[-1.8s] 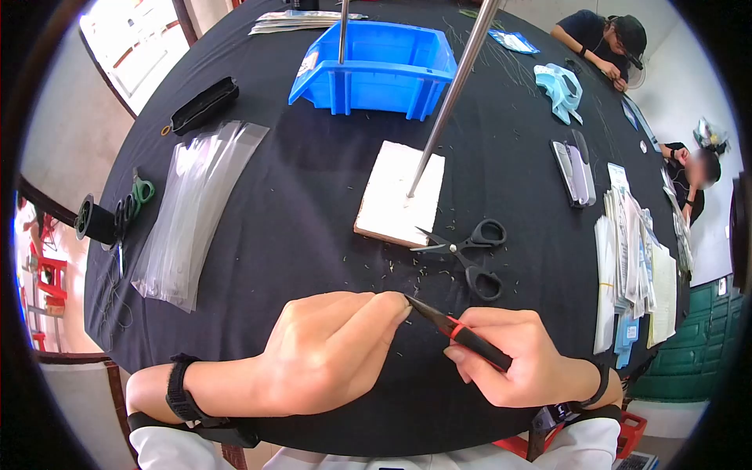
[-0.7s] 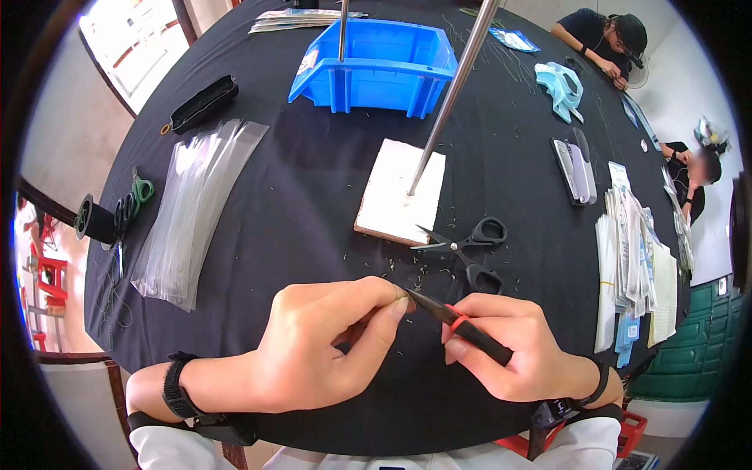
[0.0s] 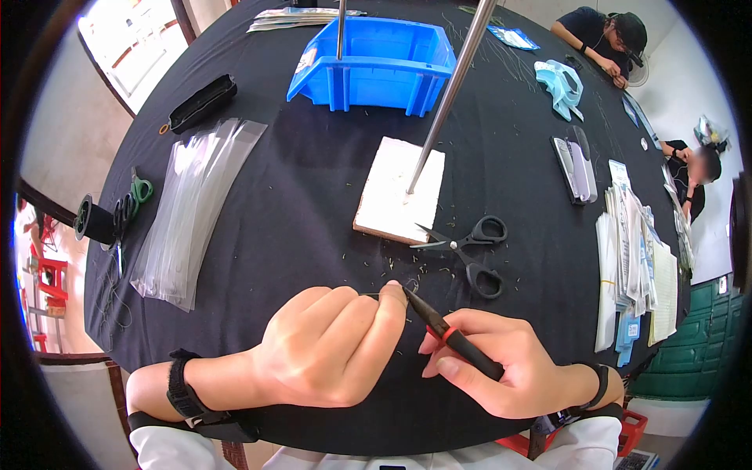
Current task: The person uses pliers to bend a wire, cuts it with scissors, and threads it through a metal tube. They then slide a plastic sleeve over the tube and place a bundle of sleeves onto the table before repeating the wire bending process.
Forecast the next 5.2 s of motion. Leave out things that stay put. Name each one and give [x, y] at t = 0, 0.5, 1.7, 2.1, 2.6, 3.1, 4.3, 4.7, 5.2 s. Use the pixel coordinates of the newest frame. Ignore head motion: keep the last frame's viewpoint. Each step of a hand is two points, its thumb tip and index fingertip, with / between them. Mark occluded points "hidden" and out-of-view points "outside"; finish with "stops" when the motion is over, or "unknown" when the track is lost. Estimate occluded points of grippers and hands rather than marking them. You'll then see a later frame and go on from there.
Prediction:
red-handled needle-nose pliers: [445, 333] [447, 333] [455, 301] [459, 303] [456, 304] [459, 302] [461, 296] [461, 291] [460, 304]
left hand: [371, 310]/[388, 290] [371, 312]/[387, 292] [384, 277]/[407, 308] [389, 282]/[411, 312] [386, 280]/[409, 307] [386, 279]/[407, 303] [386, 280]/[405, 310] [378, 279]/[399, 310] [399, 290]/[408, 321]
right hand: [437, 370]/[436, 362] [439, 362]/[445, 361] [449, 331]/[454, 309] [450, 330]/[459, 308] [450, 330]/[463, 312] [451, 326]/[464, 307] [460, 324]/[472, 301] [467, 318]/[478, 295] [455, 333]/[464, 314]

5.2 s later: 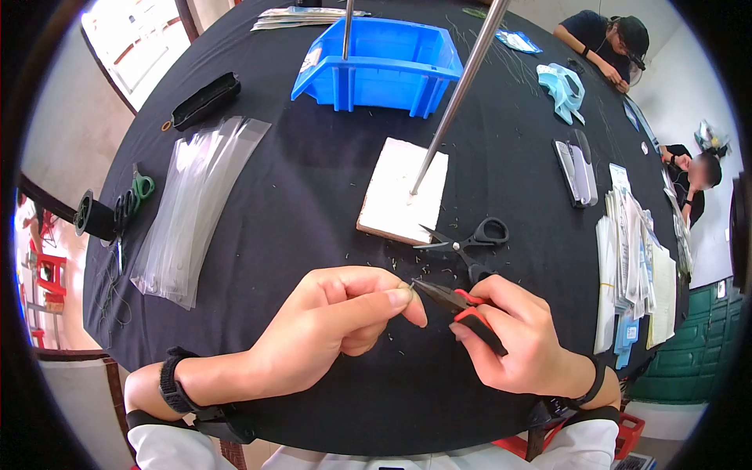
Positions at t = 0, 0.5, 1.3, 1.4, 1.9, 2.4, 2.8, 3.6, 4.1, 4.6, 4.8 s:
left hand: [403, 290]/[412, 321] [405, 288]/[412, 315] [403, 293]/[412, 313] [403, 291]/[411, 312] [400, 296]/[411, 314] [398, 303]/[407, 318] [398, 305]/[407, 320] [398, 307]/[406, 320] [392, 300]/[397, 301] [389, 283]/[388, 275] [385, 279]/[384, 276]
right hand: [457, 333]/[466, 315] [456, 332]/[457, 317] [459, 323]/[472, 303] [460, 321]/[474, 301] [459, 326]/[473, 306] [464, 325]/[478, 306] [451, 334]/[474, 313] [450, 333]/[465, 325] [452, 331]/[459, 320] [462, 330]/[459, 354] [459, 320]/[466, 322]

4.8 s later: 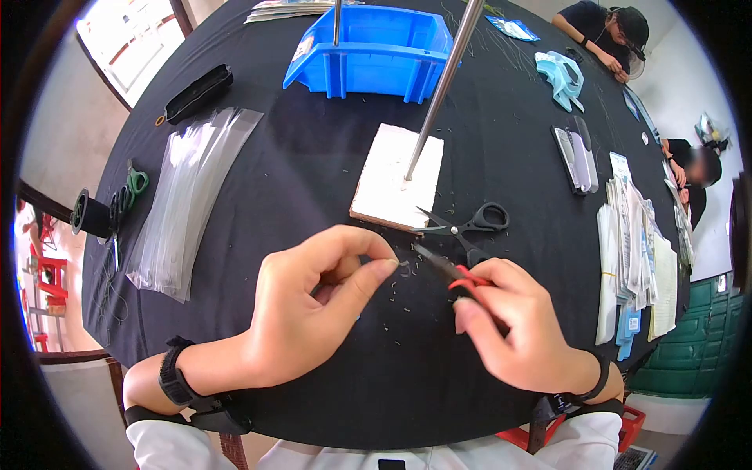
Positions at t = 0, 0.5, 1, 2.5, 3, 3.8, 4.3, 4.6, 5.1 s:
red-handled needle-nose pliers: [462, 280] [431, 307] stops
black scissors: [466, 231] [466, 231] [466, 231] [466, 231] [470, 233] [440, 300] stops
thin green wire: [399, 263] [441, 334] [439, 336] [406, 289] [378, 246] [356, 240] [339, 238] stops
left hand: [377, 266]/[376, 262] [421, 333]/[427, 325] [411, 339]/[423, 329] [402, 307]/[401, 300] [383, 265]/[386, 262] [374, 253]/[378, 250] stops
right hand: [456, 309]/[463, 311] [448, 347]/[448, 336] [455, 344]/[463, 338] [464, 286]/[462, 269] [492, 270]/[501, 230] [437, 362]/[429, 325] [438, 350]/[428, 322] stops

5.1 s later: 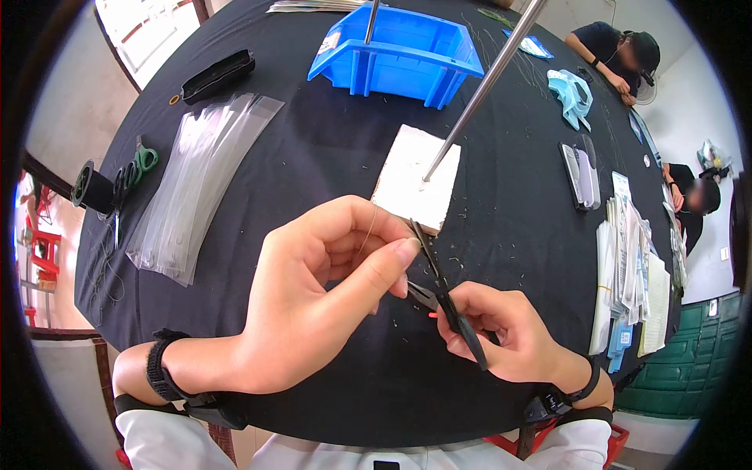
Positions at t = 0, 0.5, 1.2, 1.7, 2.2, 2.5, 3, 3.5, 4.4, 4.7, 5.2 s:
black scissors: [447, 296] [455, 291] [481, 253] stops
thin green wire: [375, 229] [377, 231] [415, 253] [364, 180] [366, 179] [382, 186] [385, 191] [414, 247] [433, 314] [437, 310] [451, 338]
right hand: [447, 346]/[441, 324] [451, 335]/[450, 318] [456, 293]/[441, 287] [462, 251]/[464, 255] [450, 257]/[452, 259] [448, 264]/[449, 266] [447, 277]/[446, 279] [440, 318]/[431, 321] [451, 314]/[437, 315] [456, 312]/[444, 304] [470, 333]/[469, 327]

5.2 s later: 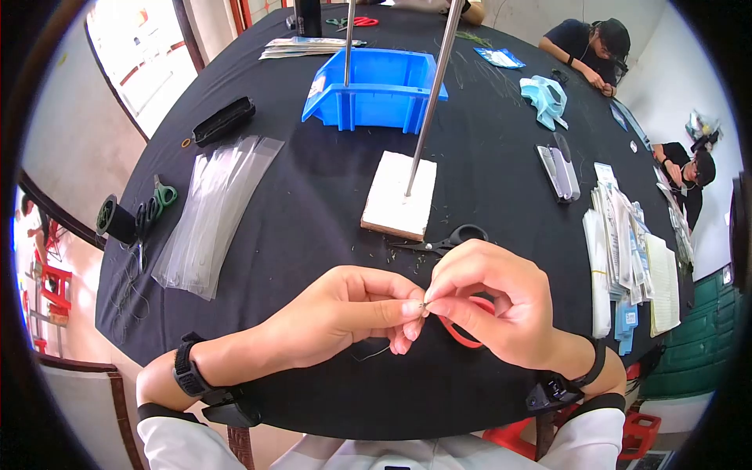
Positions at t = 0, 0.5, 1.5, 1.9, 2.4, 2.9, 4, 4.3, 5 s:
thin green wire: [423, 309] [474, 215] [476, 106] [458, 93] [461, 101] [469, 74] [439, 120] [442, 115] [435, 115]
clear plastic sleeve: hidden hidden hidden hidden hidden hidden hidden [428, 83] [369, 102]
left hand: [413, 303]/[422, 317] [426, 268]/[459, 270] [450, 218]/[465, 232] [439, 189]/[450, 206] [459, 184]/[461, 203] outside [433, 77]/[422, 76] [438, 85]/[413, 76] [315, 43]/[322, 57]
right hand: [439, 303]/[435, 296] [513, 159]/[511, 153] outside [488, 114]/[464, 117] [459, 160]/[453, 174] [451, 155]/[455, 171] [443, 167]/[447, 180] [440, 169]/[444, 178] [437, 180]/[430, 195]

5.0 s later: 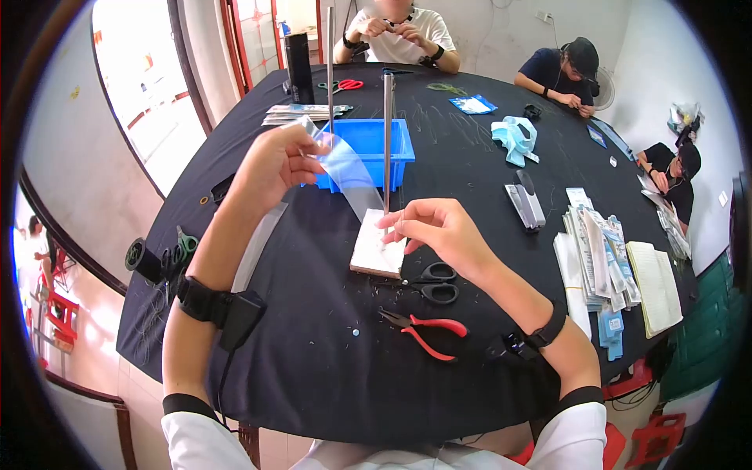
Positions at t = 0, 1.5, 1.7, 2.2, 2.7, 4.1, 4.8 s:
thin green wire: [394, 176] [397, 167] [398, 163] [400, 161] hidden [398, 184] [398, 192]
clear plastic sleeve: [348, 173] [335, 106] [350, 73] [358, 73] [349, 59] [377, 89] [392, 108]
left hand: [305, 133]/[312, 142] [324, 85]/[335, 100] [344, 55]/[356, 69] [364, 59]/[374, 69] [359, 41]/[367, 58] [396, 148]/[396, 144] [399, 171]/[397, 166]
right hand: [399, 223]/[397, 234] [399, 222]/[401, 221] stops

